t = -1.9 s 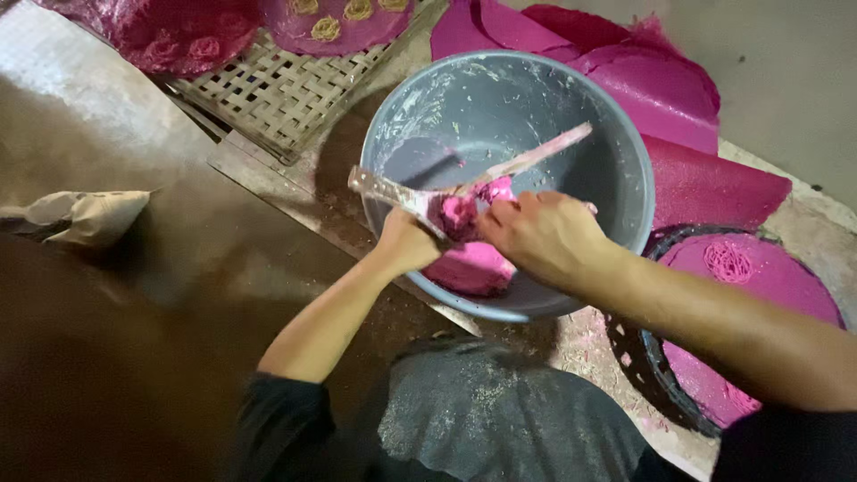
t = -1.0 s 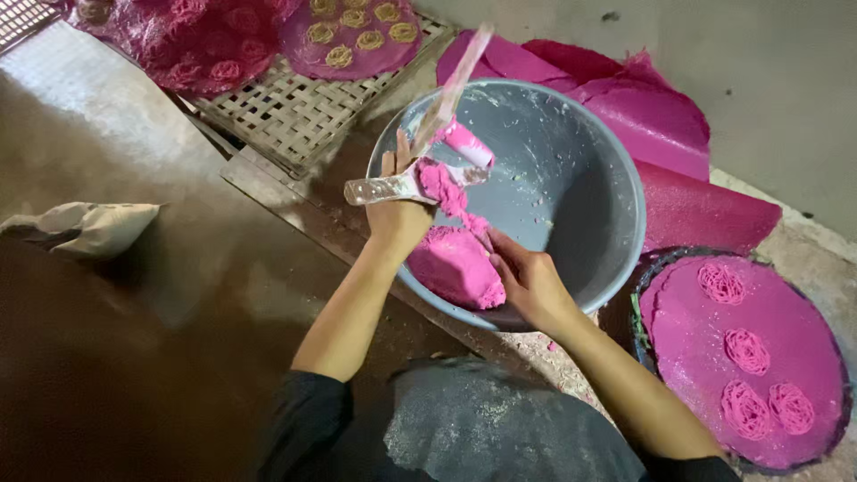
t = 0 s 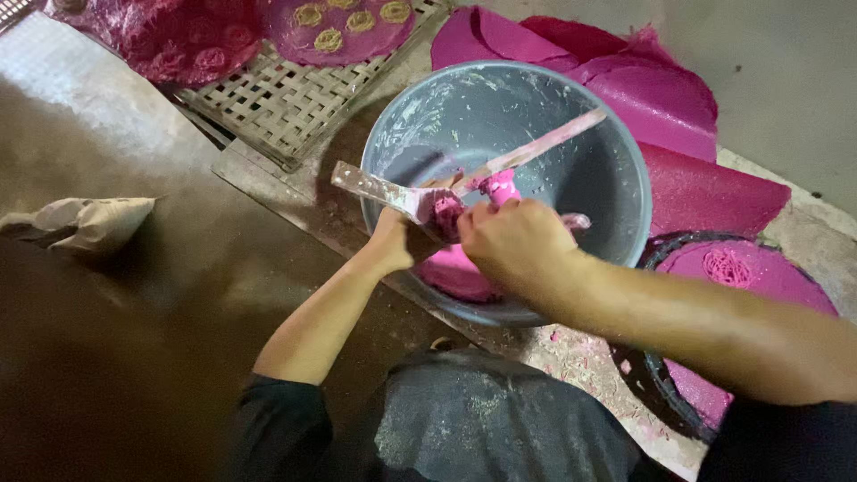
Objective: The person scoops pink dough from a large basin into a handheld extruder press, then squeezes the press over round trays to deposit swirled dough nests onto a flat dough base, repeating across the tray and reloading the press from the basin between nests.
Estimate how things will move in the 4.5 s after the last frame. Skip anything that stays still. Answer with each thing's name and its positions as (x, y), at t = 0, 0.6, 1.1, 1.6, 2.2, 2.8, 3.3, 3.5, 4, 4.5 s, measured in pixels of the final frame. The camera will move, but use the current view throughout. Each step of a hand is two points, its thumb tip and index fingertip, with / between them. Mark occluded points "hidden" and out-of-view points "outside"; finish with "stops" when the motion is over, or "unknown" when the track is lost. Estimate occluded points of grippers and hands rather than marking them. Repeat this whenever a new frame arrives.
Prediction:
wooden hinged dough press: (438, 204) (419, 193) (417, 184) (422, 165) (460, 254) (382, 264) (651, 345) (814, 419) (837, 371) (750, 302)
thin wooden spatula stick: (466, 224) (493, 215) (486, 212) (484, 276) stops
left hand: (451, 235)/(455, 190) (437, 214)/(430, 169) (428, 199)/(415, 165) (425, 214)/(430, 213) (469, 280)/(471, 245) (429, 306)/(429, 264) (659, 401)/(669, 334) (746, 406)/(812, 336) (772, 271)/(809, 262) (674, 204)/(696, 213)
right hand: (492, 238)/(491, 227) (526, 233)/(520, 223) (503, 248)/(496, 225) (494, 239)/(490, 209) (497, 266)/(502, 213) (424, 229)/(410, 230) (736, 418)/(659, 364) (853, 457)/(751, 443) outside/(795, 407) (790, 334)/(744, 362)

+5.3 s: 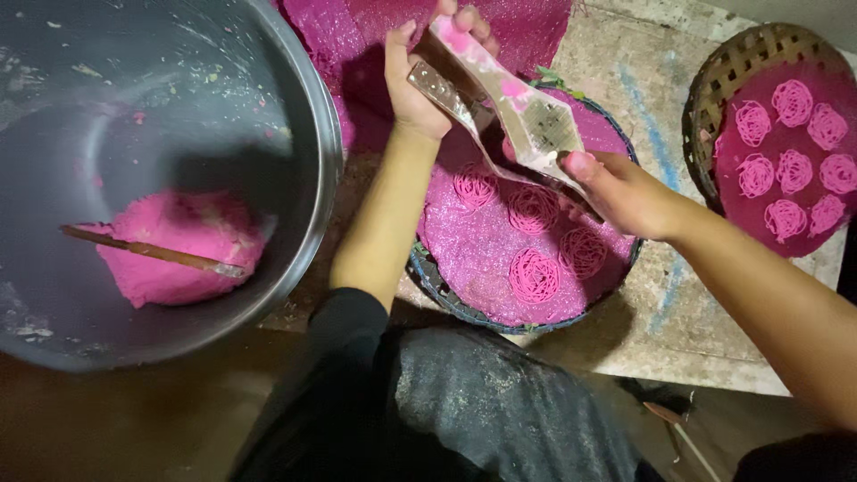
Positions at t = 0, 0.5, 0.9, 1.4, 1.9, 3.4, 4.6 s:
wooden hinged dough press: (533, 131) (562, 129) (553, 270) (530, 255) (535, 245) (625, 215) (664, 199)
left hand: (404, 19)/(452, 16) (446, 150)/(450, 109) (415, 150)/(478, 160) (407, 150)/(437, 168) (415, 138)/(445, 158) (545, 70)/(556, 114) (588, 138)/(592, 166)
right hand: (575, 158)/(557, 172) (598, 172)/(572, 177) (606, 274)/(566, 296) (571, 268)/(580, 302) (575, 256)/(586, 292) (648, 242)/(627, 269) (690, 234)/(663, 249)

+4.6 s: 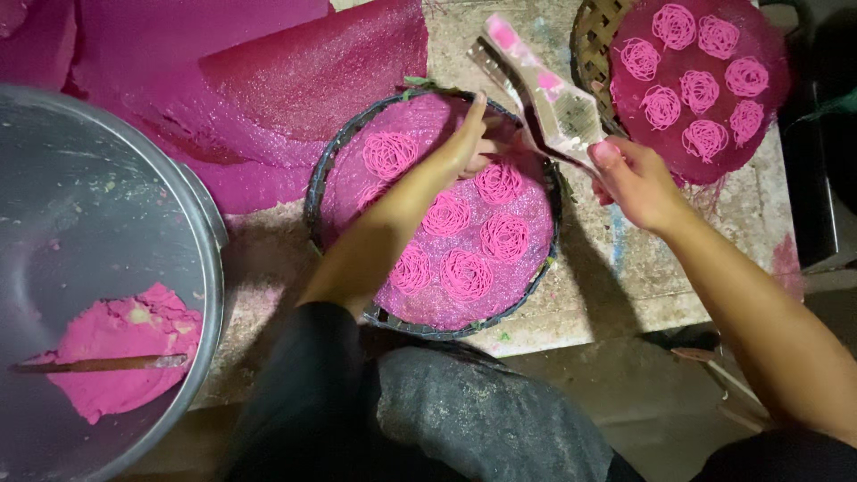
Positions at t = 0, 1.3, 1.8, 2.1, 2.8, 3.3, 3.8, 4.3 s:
wooden hinged dough press: (562, 118) (471, 96) (490, 73) (496, 57) (611, 267) (607, 299) (603, 340) (603, 340)
round magenta mesh sheet with dough nests: (445, 212) (445, 212) (445, 212) (445, 212) (445, 212) (445, 212) (421, 273) (412, 256)
left hand: (482, 87)/(505, 114) (354, 20)/(387, 47) (403, 5)/(456, 41) (419, 46)/(439, 55) (321, 249)/(311, 235) (315, 226)/(300, 223) (309, 245)/(299, 236) (290, 224)/(282, 215)
right hand: (602, 143)/(593, 169) (518, 112)/(524, 134) (533, 90)/(539, 120) (532, 78)/(531, 105) (610, 291)/(633, 297) (537, 201)/(550, 179) (499, 192)/(514, 183) (486, 193)/(497, 194)

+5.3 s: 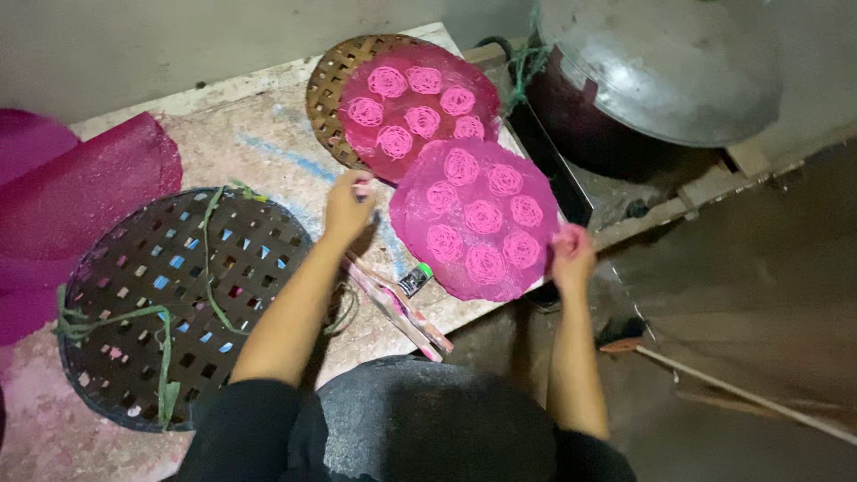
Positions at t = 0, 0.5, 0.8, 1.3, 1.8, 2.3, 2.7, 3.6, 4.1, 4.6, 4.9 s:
wooden hinged dough press: (398, 308) (395, 280) (397, 231) (342, 264) (409, 269) (360, 219) (356, 212) (379, 191) (105, 281) outside outside
round magenta mesh sheet with dough nests: (477, 218) (464, 203) (464, 203) (464, 203) (464, 203) (464, 203) (464, 203) (464, 203) (464, 203) hidden hidden
round dark red mesh sheet: (87, 187) (87, 187) (87, 187) (89, 168) (34, 104) (265, 252) (249, 262) (254, 246) (120, 259) stops
plain round magenta mesh sheet: (29, 274) (29, 274) (29, 274) (29, 274) (17, 202) (102, 217) (100, 212) outside stops
left hand: (376, 184)/(374, 164) (143, 296)/(112, 281) (118, 300)/(87, 291) (16, 188)/outside outside (240, 350)/(262, 321) (145, 234)/(25, 209) (164, 253)/(127, 229) (154, 325)/(95, 247) outside outside
right hand: (556, 227)/(564, 211) (438, 323)/(445, 286) (438, 277)/(452, 260) (389, 317)/(400, 313) (434, 317)/(449, 314) (404, 274)/(417, 255) (400, 263)/(409, 248) (405, 245)/(421, 229) (253, 270)/(240, 255) outside outside

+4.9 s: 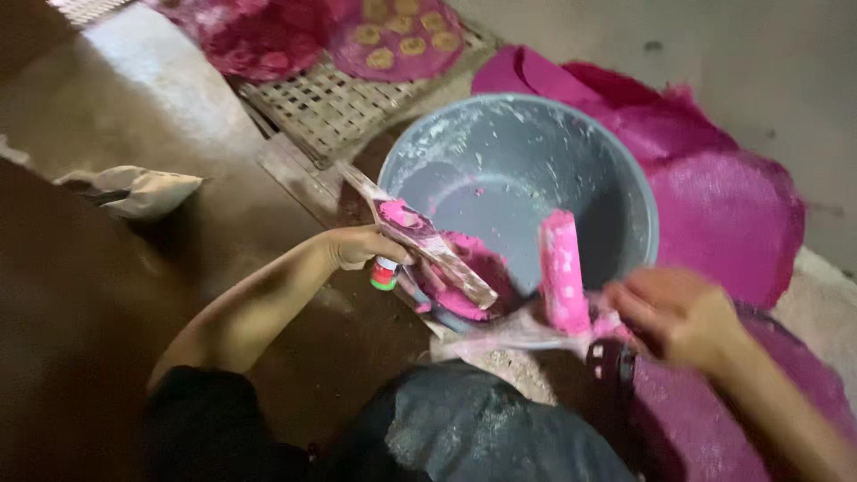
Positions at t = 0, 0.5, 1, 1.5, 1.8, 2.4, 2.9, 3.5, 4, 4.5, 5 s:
wooden hinged dough press: (462, 281) (429, 213) (398, 206) (432, 188) (419, 197) (431, 211) (408, 186) (415, 189) (442, 211) (439, 214) (419, 182)
thin wooden spatula stick: (459, 289) (459, 289) (526, 230) (507, 195) (528, 211) (505, 194) (497, 268) (479, 301) (540, 250) (497, 211) (495, 196)
left hand: (413, 266)/(434, 264) (423, 252)/(427, 244) (391, 245)/(397, 240) (431, 232)/(437, 226) (418, 236)/(428, 222) (445, 244)/(413, 160) (423, 212)/(414, 169) (436, 204)/(431, 189) (460, 236)/(447, 173) (452, 225)/(455, 200) (440, 198)/(437, 162)
right hand: (613, 324)/(608, 298) (496, 277)/(493, 258) (564, 256)/(557, 259) (527, 241)/(520, 209) (558, 251)/(538, 236) (528, 236)/(527, 205) (520, 280)/(504, 266) (498, 332)/(495, 320) (581, 276)/(558, 268) (534, 234)/(528, 223) (528, 232)/(522, 210)

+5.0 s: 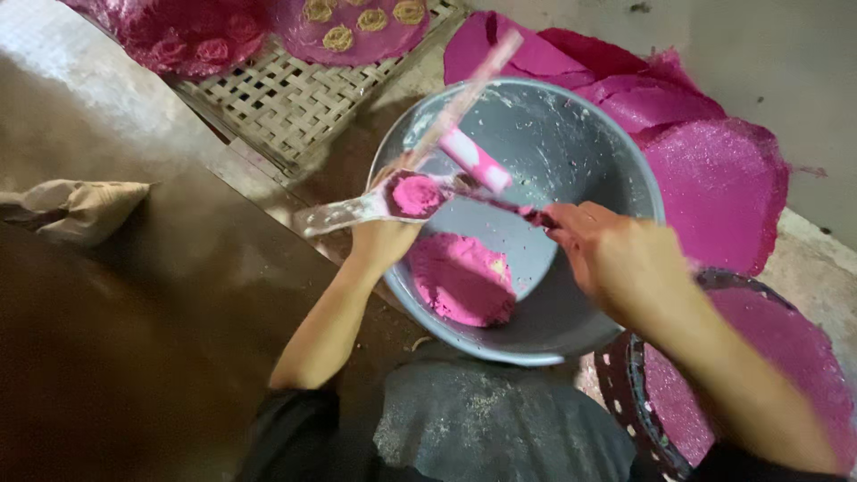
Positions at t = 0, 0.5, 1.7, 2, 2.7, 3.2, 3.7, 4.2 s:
wooden hinged dough press: (418, 187) (425, 187) (495, 217) (474, 249) (490, 311) (698, 440) outside (777, 463)
thin wooden spatula stick: (516, 210) (505, 223) hidden hidden hidden (538, 332) stops
left hand: (441, 203)/(435, 165) (431, 208)/(408, 138) (459, 267)/(475, 254) (475, 283)/(479, 253) (492, 320)/(493, 259) (729, 351)/(779, 301) (748, 380)/(781, 369) (696, 334)/(719, 348)
right hand: (547, 239)/(538, 216) (525, 244)/(518, 228) (542, 226)/(535, 172) (567, 253)/(556, 215) (537, 369)/(523, 282) outside outside outside

